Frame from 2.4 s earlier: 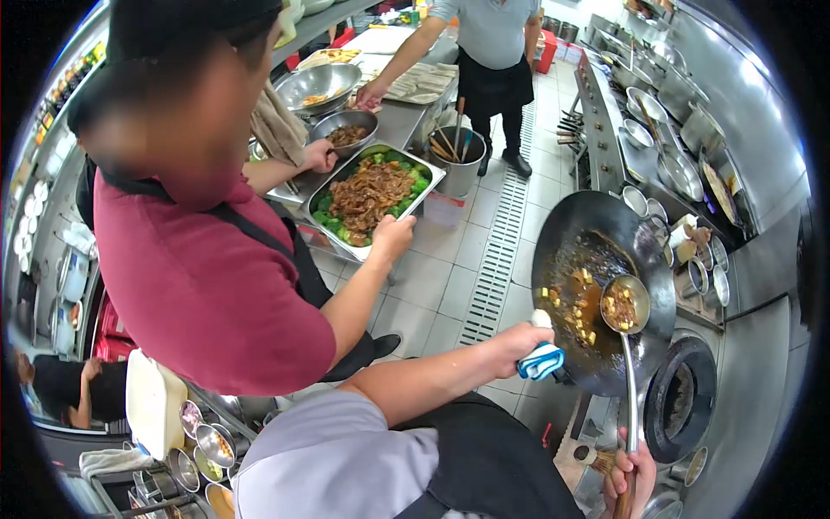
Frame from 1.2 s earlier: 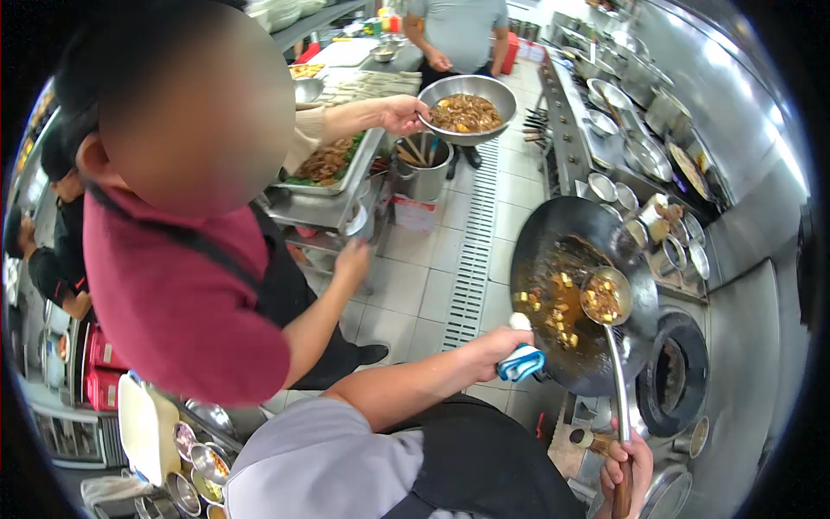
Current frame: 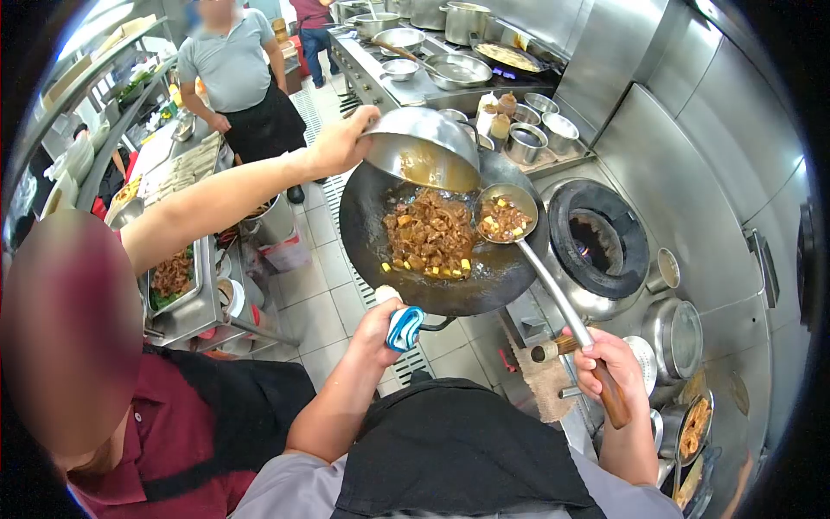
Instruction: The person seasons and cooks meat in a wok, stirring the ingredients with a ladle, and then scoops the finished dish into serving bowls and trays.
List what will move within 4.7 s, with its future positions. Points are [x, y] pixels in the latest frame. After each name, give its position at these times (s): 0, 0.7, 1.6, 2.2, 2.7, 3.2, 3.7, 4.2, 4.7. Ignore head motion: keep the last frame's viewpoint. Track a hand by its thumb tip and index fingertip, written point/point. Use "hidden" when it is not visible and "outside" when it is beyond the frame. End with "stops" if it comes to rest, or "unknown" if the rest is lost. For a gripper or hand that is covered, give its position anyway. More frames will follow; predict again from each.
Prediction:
large black wok: [442, 234] [518, 217] [603, 220] [614, 229] [618, 238] [615, 234] [613, 223] [608, 213] [605, 215]
steel ladle with wooden handle: [545, 279] [590, 281] [633, 264] [646, 296] [640, 456] [660, 439] [657, 270] [616, 235] [616, 248]
blue and white striped cloth: [405, 328] [462, 298] [555, 250] [562, 247] [566, 249] [562, 249] [567, 254] stops
left hand: [401, 302]/[406, 308] [466, 274]/[470, 278] [563, 239]/[564, 241] [571, 235]/[569, 241] [577, 241]/[577, 244] [574, 236]/[572, 243] [576, 235]/[575, 252] [578, 238]/[577, 249] [582, 242]/[582, 249]
right hand: [588, 348]/[570, 331] [613, 363]/[600, 345] [606, 342]/[626, 327] [610, 339]/[615, 331] [610, 467]/[607, 468] [633, 470]/[633, 467] [632, 291]/[633, 289] [595, 284]/[611, 269] [590, 297]/[610, 292]

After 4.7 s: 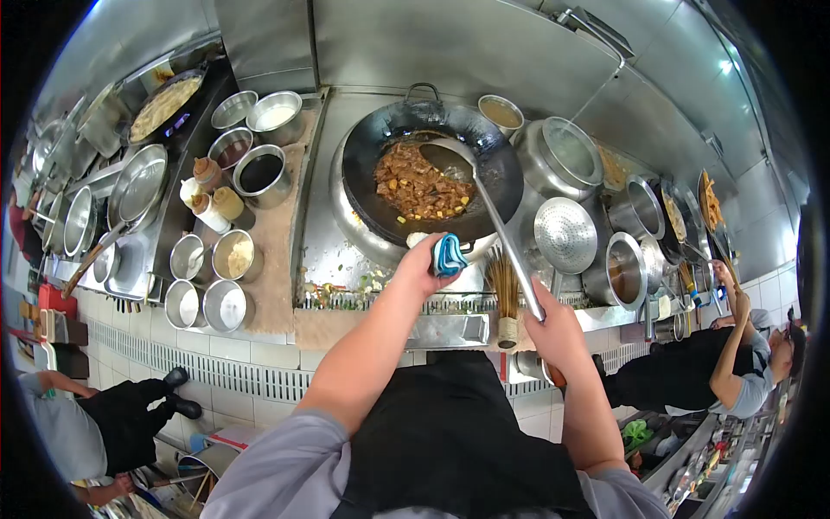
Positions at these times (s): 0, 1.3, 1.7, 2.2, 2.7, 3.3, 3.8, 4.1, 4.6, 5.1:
large black wok: [432, 175] [437, 194] [428, 206] [433, 194] [430, 238] [398, 469] outside outside outside outside
steel ladle with wooden handle: [495, 221] [505, 262] [517, 243] [520, 254] [496, 297] [453, 409] outside outside outside outside
blue and white striped cloth: [449, 256] [443, 286] [429, 321] [440, 335] [445, 339] [491, 457] outside outside outside outside
left hand: [440, 231]/[448, 239] [433, 256]/[440, 255] [424, 299]/[431, 294] [430, 310]/[425, 292] [438, 315]/[441, 320] [469, 465]/[470, 461] outside outside outside outside
right hand: [530, 316]/[535, 278] [561, 336]/[552, 297] [544, 326]/[544, 288] [530, 322]/[524, 297] [541, 335]/[523, 328] [540, 346]/[512, 362] outside outside outside outside

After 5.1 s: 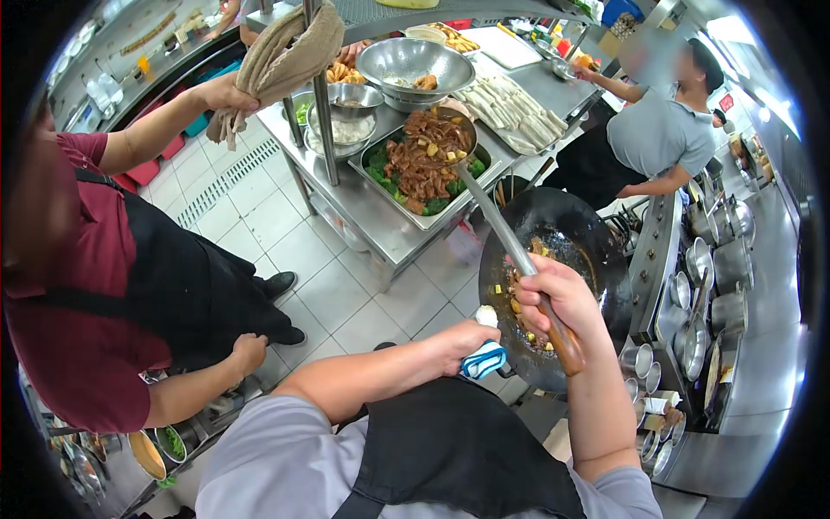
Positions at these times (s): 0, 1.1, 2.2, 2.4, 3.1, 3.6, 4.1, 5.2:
large black wok: [555, 283] [551, 280] [551, 277] [547, 269] [556, 279] [570, 267] [548, 283] [534, 270]
steel ladle with wooden handle: [493, 214] [491, 201] [515, 185] [552, 202] [586, 336] [622, 357] [554, 334] [496, 202]
blue and white striped cloth: [482, 361] [478, 356] [475, 350] [472, 342] [508, 326] [512, 320] [496, 325] [464, 343]
left hand: [502, 337]/[504, 341] [497, 334]/[497, 336] [492, 330]/[495, 333] [488, 319]/[491, 323] [525, 294]/[527, 300] [523, 300]/[525, 304] [506, 306]/[509, 309] [480, 322]/[485, 324]
right hand: [528, 278]/[512, 262] [499, 252]/[492, 241] [520, 243]/[513, 220] [573, 284]/[561, 257] [570, 415]/[588, 386] [594, 416]/[607, 395] [557, 373]/[553, 368] [509, 261]/[498, 244]

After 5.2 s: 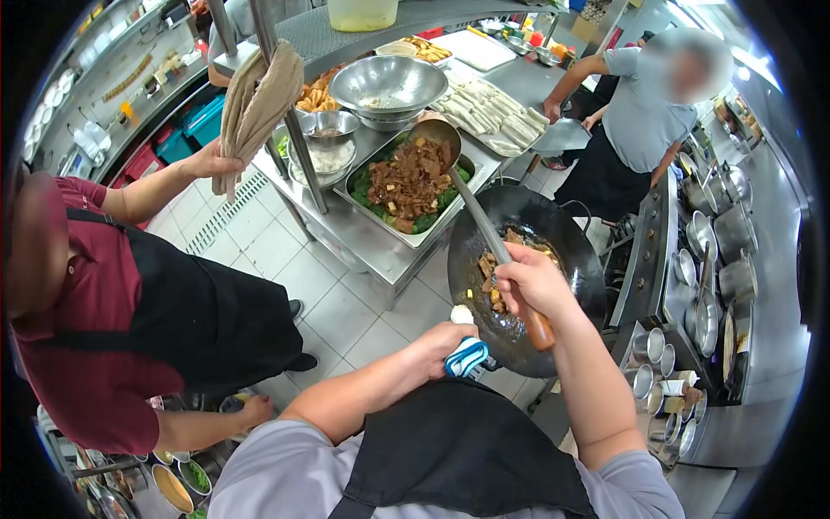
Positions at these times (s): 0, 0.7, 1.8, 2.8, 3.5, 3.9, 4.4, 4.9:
large black wok: [527, 276] [529, 274] [519, 262] [552, 276] [542, 276] [536, 284] [532, 287] [533, 279]
steel ladle with wooden handle: [477, 215] [479, 194] [559, 225] [558, 324] [576, 296] [531, 234] [481, 212] [484, 198]
blue and white striped cloth: [466, 357] [466, 357] [457, 348] [507, 345] [483, 345] [478, 360] stops
left hand: [479, 334]/[484, 335] [480, 335]/[484, 338] [470, 324]/[472, 327] [518, 323]/[518, 325] [497, 318]/[497, 327] [492, 335]/[494, 341] stops
right hand: [497, 273]/[485, 256] [497, 251]/[504, 219] [577, 322]/[577, 281] [562, 393]/[559, 386] [606, 364]/[589, 342] [560, 296]/[542, 275] [496, 269]/[484, 252] [501, 256]/[494, 230]

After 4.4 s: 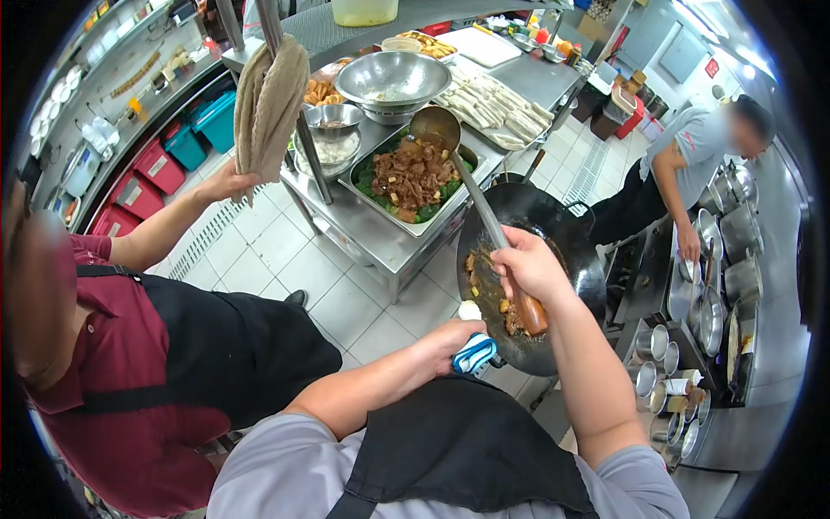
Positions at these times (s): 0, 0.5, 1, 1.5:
large black wok: [532, 275] [532, 267] [531, 263] [542, 247]
steel ladle with wooden handle: [479, 199] [482, 186] [527, 193] [596, 304]
blue and white striped cloth: [473, 354] [474, 350] [471, 339] [490, 335]
left hand: [487, 328]/[490, 333] [486, 324]/[489, 328] [483, 313]/[486, 319] [498, 311]/[501, 312]
right hand: [494, 254]/[482, 238] [500, 243]/[494, 218] [550, 246]/[538, 233] [587, 362]/[587, 343]

